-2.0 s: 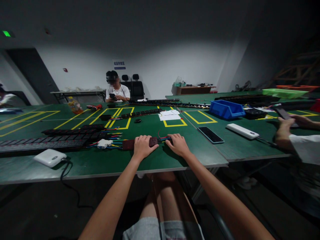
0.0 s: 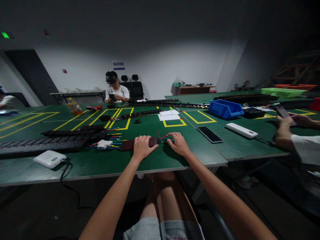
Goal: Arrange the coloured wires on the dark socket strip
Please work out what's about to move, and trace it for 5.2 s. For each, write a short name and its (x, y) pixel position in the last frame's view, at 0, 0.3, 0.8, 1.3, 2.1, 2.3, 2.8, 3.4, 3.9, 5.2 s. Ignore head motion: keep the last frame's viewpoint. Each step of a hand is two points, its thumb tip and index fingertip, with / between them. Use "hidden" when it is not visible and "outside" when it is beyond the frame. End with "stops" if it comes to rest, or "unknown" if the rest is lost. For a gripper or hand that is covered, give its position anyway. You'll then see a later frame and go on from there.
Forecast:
right hand: (168, 139)/(167, 135) (170, 137)/(170, 135) (169, 139)/(170, 137) (170, 138)/(168, 136) (168, 139)/(170, 137) (168, 140)/(169, 135) (167, 140)/(169, 137) (169, 139)/(171, 137) (171, 138)/(172, 138) (178, 141)/(173, 140)

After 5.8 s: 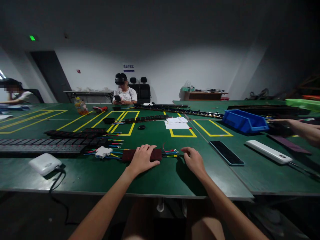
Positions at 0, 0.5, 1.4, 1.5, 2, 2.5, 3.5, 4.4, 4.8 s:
dark red socket strip with coloured wires: (142, 155) (144, 151) (137, 139) stops
left hand: (159, 162)/(156, 147) (156, 156)/(157, 143) (147, 141)/(146, 134) stops
right hand: (186, 153)/(180, 151) (175, 147)/(176, 147) (167, 136)/(166, 137) (166, 136)/(166, 138) (165, 137)/(165, 137) (167, 137)/(167, 139) (165, 139)/(169, 142) (167, 138)/(167, 139) (167, 137)/(165, 135)

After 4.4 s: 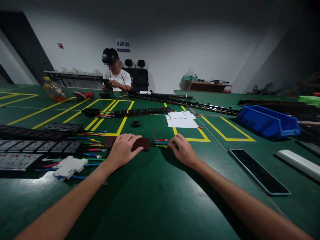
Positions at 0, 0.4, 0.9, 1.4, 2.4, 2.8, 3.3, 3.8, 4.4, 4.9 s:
right hand: (170, 143)/(170, 145) (171, 142)/(168, 138) (171, 142)/(170, 143) (170, 144)/(166, 140) (167, 145)/(165, 142) (170, 143)/(170, 147) (168, 144)/(166, 140) (167, 144)/(166, 141) (170, 143)/(169, 146) (168, 144)/(169, 146)

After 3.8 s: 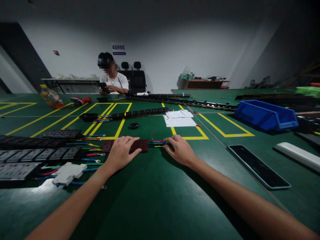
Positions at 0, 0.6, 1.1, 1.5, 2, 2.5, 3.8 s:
right hand: (166, 145)/(164, 141) (168, 144)/(168, 146) (166, 144)/(167, 146) (168, 142)/(169, 145) (168, 141)/(170, 144) (167, 144)/(168, 146) (168, 141)/(170, 147)

